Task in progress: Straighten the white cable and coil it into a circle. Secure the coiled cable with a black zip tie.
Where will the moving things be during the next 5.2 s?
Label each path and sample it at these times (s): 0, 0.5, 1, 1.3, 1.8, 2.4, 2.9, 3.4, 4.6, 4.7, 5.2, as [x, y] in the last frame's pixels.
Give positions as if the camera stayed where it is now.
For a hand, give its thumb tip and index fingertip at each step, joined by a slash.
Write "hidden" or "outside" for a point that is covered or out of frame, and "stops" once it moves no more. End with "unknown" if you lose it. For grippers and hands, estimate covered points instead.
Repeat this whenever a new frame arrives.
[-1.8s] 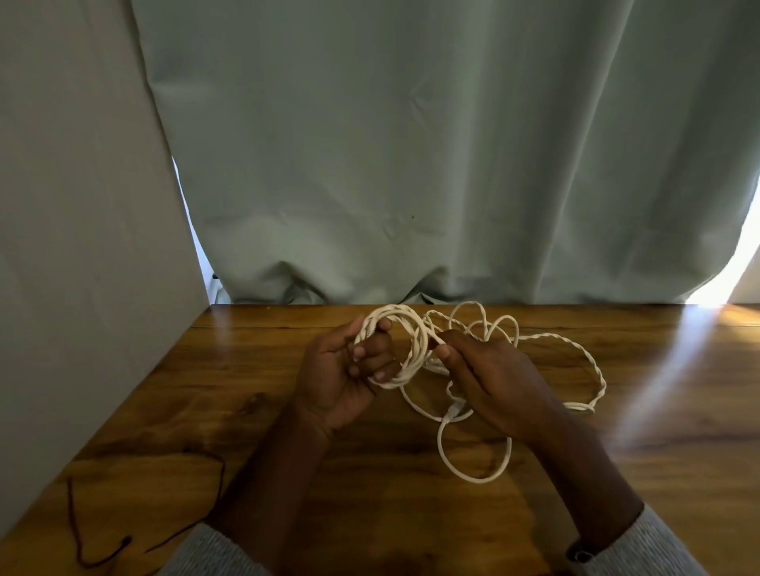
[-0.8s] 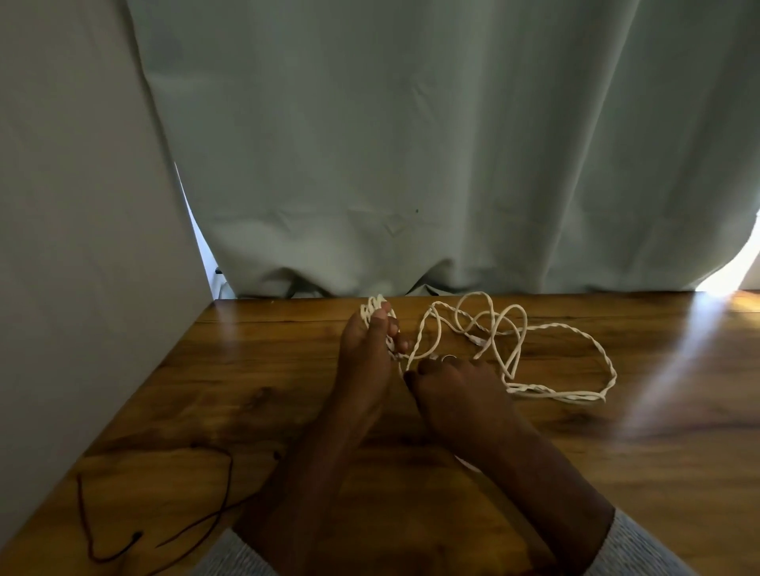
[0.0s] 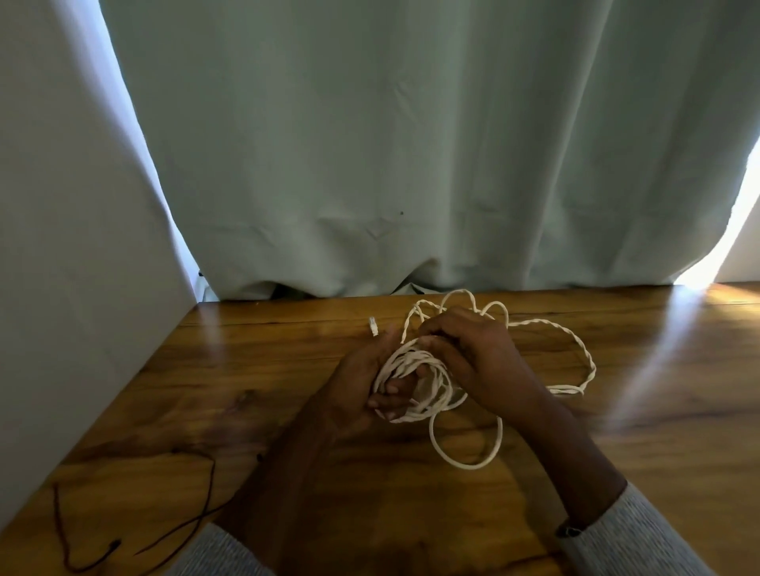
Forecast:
white twisted cable: [413, 382] [397, 364] [403, 362] [407, 365] [404, 370] [406, 377] [411, 353] [410, 371] [54, 514] [13, 539] [14, 537]
left hand: [407, 329]/[427, 370] [384, 311]/[403, 342] [385, 314]/[405, 335] [398, 317]/[413, 339] [389, 318]/[414, 333] [392, 334]/[405, 349] [393, 317]/[410, 342] [398, 320]/[420, 373] [5, 467]/[1, 517] outside outside
right hand: [425, 336]/[418, 336] [400, 331]/[379, 342] [405, 320]/[393, 327] [415, 317]/[401, 340] [407, 312]/[394, 352] [418, 345]/[401, 360] [393, 320]/[391, 360] [447, 315]/[425, 358] [154, 466]/[138, 475] [121, 515]/[106, 518] [81, 552]/[93, 527]

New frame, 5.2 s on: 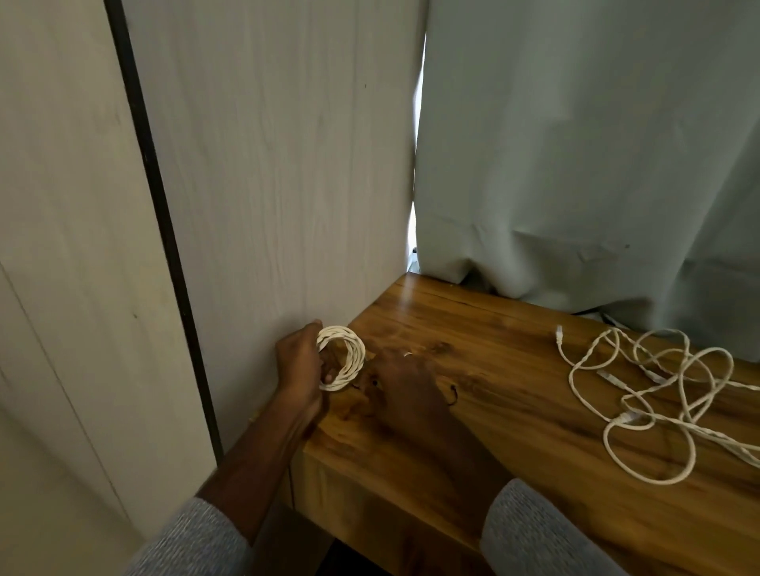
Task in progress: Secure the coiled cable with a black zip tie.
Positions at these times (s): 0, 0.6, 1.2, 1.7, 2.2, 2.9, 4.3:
white twisted cable: [340, 357] [480, 331] [504, 336] [536, 352] [549, 368] [545, 368] [574, 374]
black zip tie: hidden [547, 355] [547, 357] [548, 319] [580, 316] [561, 320] [589, 350]
left hand: [322, 324]/[334, 343] [458, 309]/[470, 316] [487, 314]/[496, 323] [538, 321]/[549, 333] [574, 329]/[580, 342] [557, 330]/[567, 338] [593, 343]/[602, 346]
right hand: [360, 384]/[361, 376] [564, 362]/[554, 364] [563, 370]/[553, 365] [552, 354]/[555, 343] [570, 339]/[569, 327] [551, 353]/[547, 339] [597, 348]/[601, 332]

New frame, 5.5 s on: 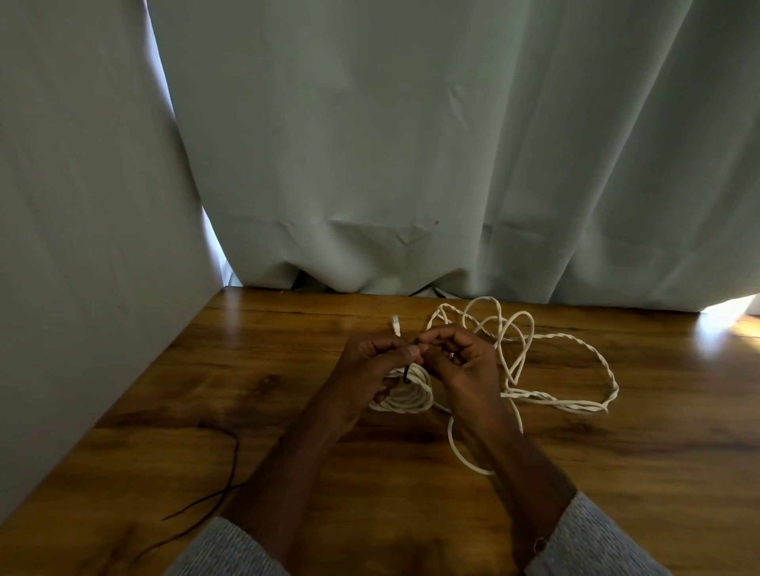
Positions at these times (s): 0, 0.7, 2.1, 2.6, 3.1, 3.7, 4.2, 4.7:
white twisted cable: [404, 390] [401, 391] [406, 372] [412, 366] [411, 365] [406, 370] [403, 371] [422, 393]
black zip tie: [408, 366] [409, 369] [428, 338] [439, 339] [449, 337] [435, 330] [429, 332] [455, 338]
left hand: [415, 345]/[424, 352] [418, 352]/[424, 360] [429, 352]/[424, 354] [434, 353]/[437, 324] [439, 367]/[434, 342] [406, 322]/[415, 335] [398, 327]/[408, 335] [428, 351]/[444, 355]
right hand: [423, 347]/[419, 336] [422, 341]/[416, 345] [444, 326]/[434, 330] [458, 320]/[448, 325] [476, 311]/[464, 308] [445, 322]/[427, 324] [426, 329]/[414, 338] [462, 318]/[445, 333]

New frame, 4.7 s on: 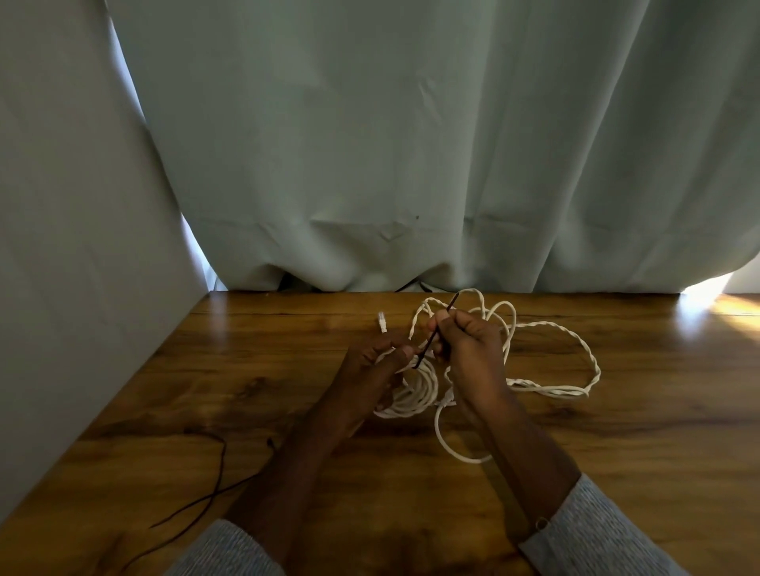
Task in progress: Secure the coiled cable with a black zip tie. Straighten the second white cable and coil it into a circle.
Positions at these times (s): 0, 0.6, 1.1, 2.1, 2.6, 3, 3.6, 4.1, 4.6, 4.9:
white twisted cable: [406, 387] [401, 384] [401, 382] [261, 366] stops
black zip tie: [435, 331] [424, 329] [417, 327] [287, 332] [232, 335] stops
white twisted cable: [508, 327] [508, 327] [508, 327] [508, 327] [481, 328] [481, 328] [471, 317] [454, 336] [434, 313] [414, 322]
white cable with connectors: [511, 382] [511, 382] [511, 382] [511, 382] [511, 382] [511, 382] [511, 382] [511, 382] [511, 382] [516, 367]
left hand: [410, 346]/[425, 349] [408, 348]/[412, 344] [407, 351]/[410, 340] [255, 325]/[238, 324] [408, 353]/[394, 352] [387, 346]/[390, 348] [394, 331]/[418, 338] [356, 323]/[375, 329] [379, 308]/[402, 328] [403, 328]/[415, 343]
right hand: [442, 311]/[426, 327] [432, 310]/[413, 322] [423, 307]/[409, 326] [289, 346]/[289, 347] [436, 359]/[431, 359] [426, 398]/[433, 394] [435, 340]/[428, 336] [490, 351]/[477, 333] [449, 327]/[444, 303] [406, 331]/[401, 319]

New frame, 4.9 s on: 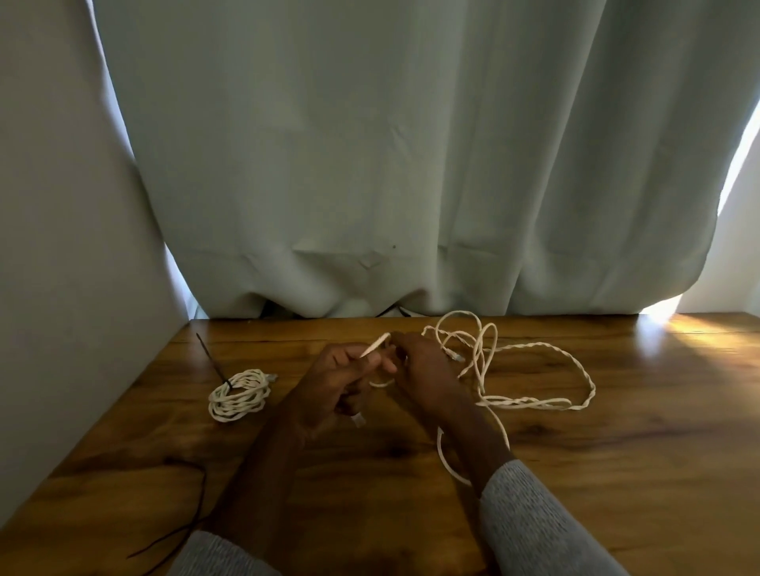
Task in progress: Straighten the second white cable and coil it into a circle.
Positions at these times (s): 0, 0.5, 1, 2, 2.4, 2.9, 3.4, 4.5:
white twisted cable: [392, 347] [370, 347] [363, 349] [365, 375] [373, 382] [382, 379] [400, 301] [367, 298]
white cable with connectors: [483, 386] [494, 388] [493, 391] [507, 380] [511, 383] [519, 383] [496, 396] [496, 396]
left hand: [381, 353]/[392, 367] [367, 355]/[364, 330] [312, 327]/[327, 332] [271, 324]/[293, 331] [283, 326]/[303, 337] [309, 330]/[320, 336] [375, 340]/[386, 359] [326, 334]/[335, 345]
right hand: [385, 356]/[380, 343] [369, 340]/[359, 335] [394, 370]/[390, 346] [430, 397]/[421, 379] [428, 352]/[420, 338] [447, 362]/[452, 351] [390, 363]/[405, 342] [431, 325]/[425, 324]

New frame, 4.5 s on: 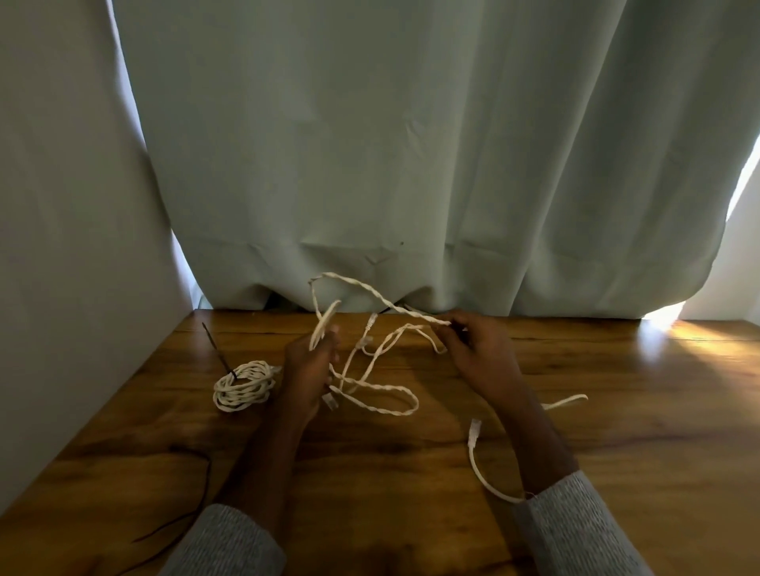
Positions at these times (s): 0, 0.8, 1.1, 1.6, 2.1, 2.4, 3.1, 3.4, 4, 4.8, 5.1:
white twisted cable: [374, 293] [396, 412] [384, 367] [392, 398] [401, 413] [391, 424] [398, 384] [399, 373] [393, 376] [390, 376] [377, 353]
left hand: [332, 327]/[341, 339] [329, 335]/[349, 359] [330, 325]/[343, 369] [361, 334]/[371, 368] [369, 336]/[408, 347] [371, 336]/[391, 319] [405, 371]/[414, 373] [389, 341]/[418, 402] [380, 347]/[401, 403] [389, 358]/[407, 381] [377, 352]/[405, 345]
right hand: [438, 322]/[432, 321] [420, 325]/[419, 315] [376, 373]/[378, 369] [386, 345]/[373, 352] [395, 354]/[381, 349] [382, 402]/[362, 373] [399, 416]/[401, 422] [404, 370]/[404, 367] [399, 373]/[388, 383] [402, 349]/[394, 368] [395, 355]/[381, 352]

